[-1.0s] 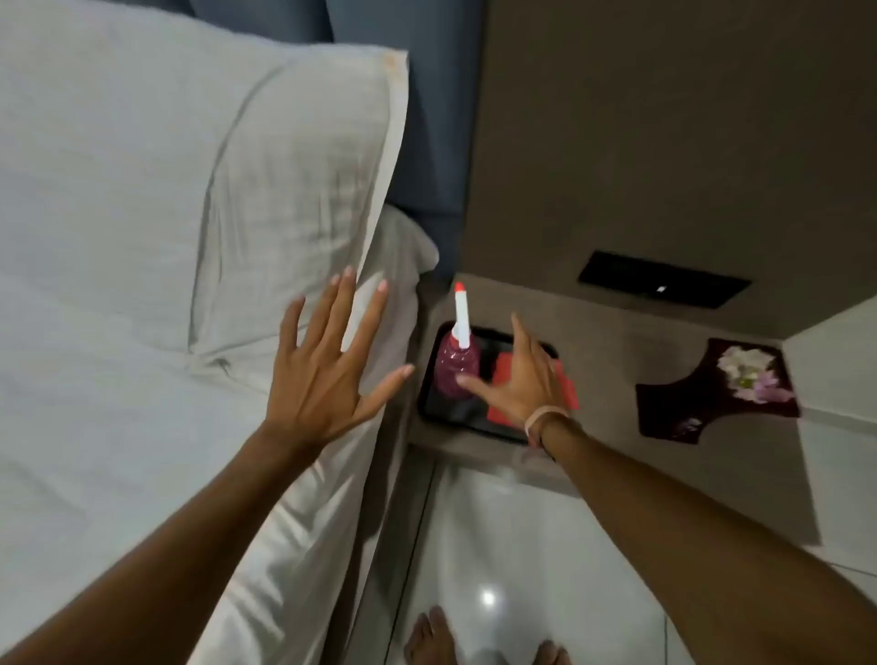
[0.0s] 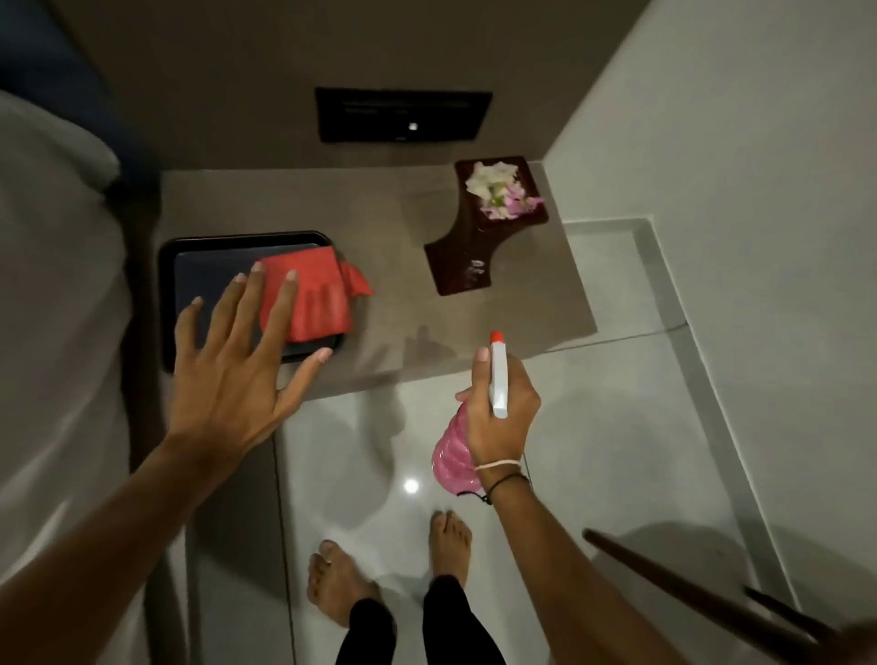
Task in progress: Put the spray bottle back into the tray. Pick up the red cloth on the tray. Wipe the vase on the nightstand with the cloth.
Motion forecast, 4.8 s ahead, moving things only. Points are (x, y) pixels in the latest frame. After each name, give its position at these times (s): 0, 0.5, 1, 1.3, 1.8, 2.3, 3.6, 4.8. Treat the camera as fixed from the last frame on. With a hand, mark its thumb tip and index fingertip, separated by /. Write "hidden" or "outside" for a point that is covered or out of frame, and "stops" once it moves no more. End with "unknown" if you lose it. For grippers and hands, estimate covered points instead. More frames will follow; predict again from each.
pink spray bottle: (469, 436) (435, 428) (210, 287) (202, 284) (200, 296) stops
red cloth: (308, 293) (308, 293) (308, 293) (308, 293) (299, 292) (327, 296) (506, 250) (433, 288)
left hand: (316, 347)/(278, 278) (249, 361)/(200, 285) (46, 359)/outside (60, 354)/outside (287, 338)/(269, 310) (295, 329)/(309, 310) (531, 206)/(541, 160) (526, 197)/(534, 159)
right hand: (487, 348)/(476, 366) (440, 342)/(432, 361) (114, 198)/(152, 215) (91, 235)/(134, 215) (333, 292)/(360, 265) (337, 310)/(342, 296) (477, 265)/(512, 253) (406, 325)/(439, 270)

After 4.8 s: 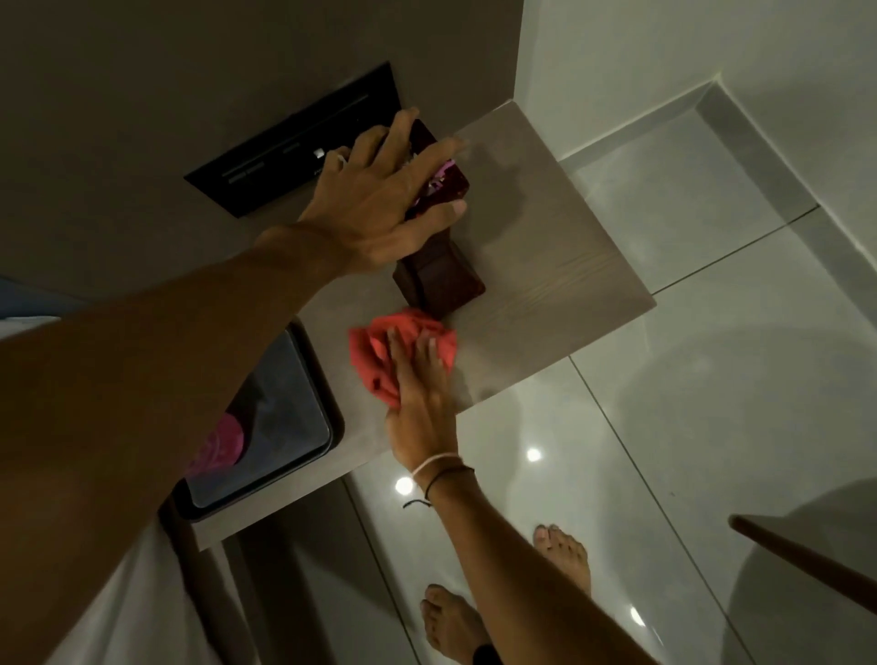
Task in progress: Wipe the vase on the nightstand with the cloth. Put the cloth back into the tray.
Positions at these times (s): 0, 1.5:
red cloth: (397, 351) (342, 439)
left hand: (456, 203)/(456, 138) (314, 388)/(327, 375)
right hand: (391, 394)/(401, 322) (397, 400)/(365, 393)

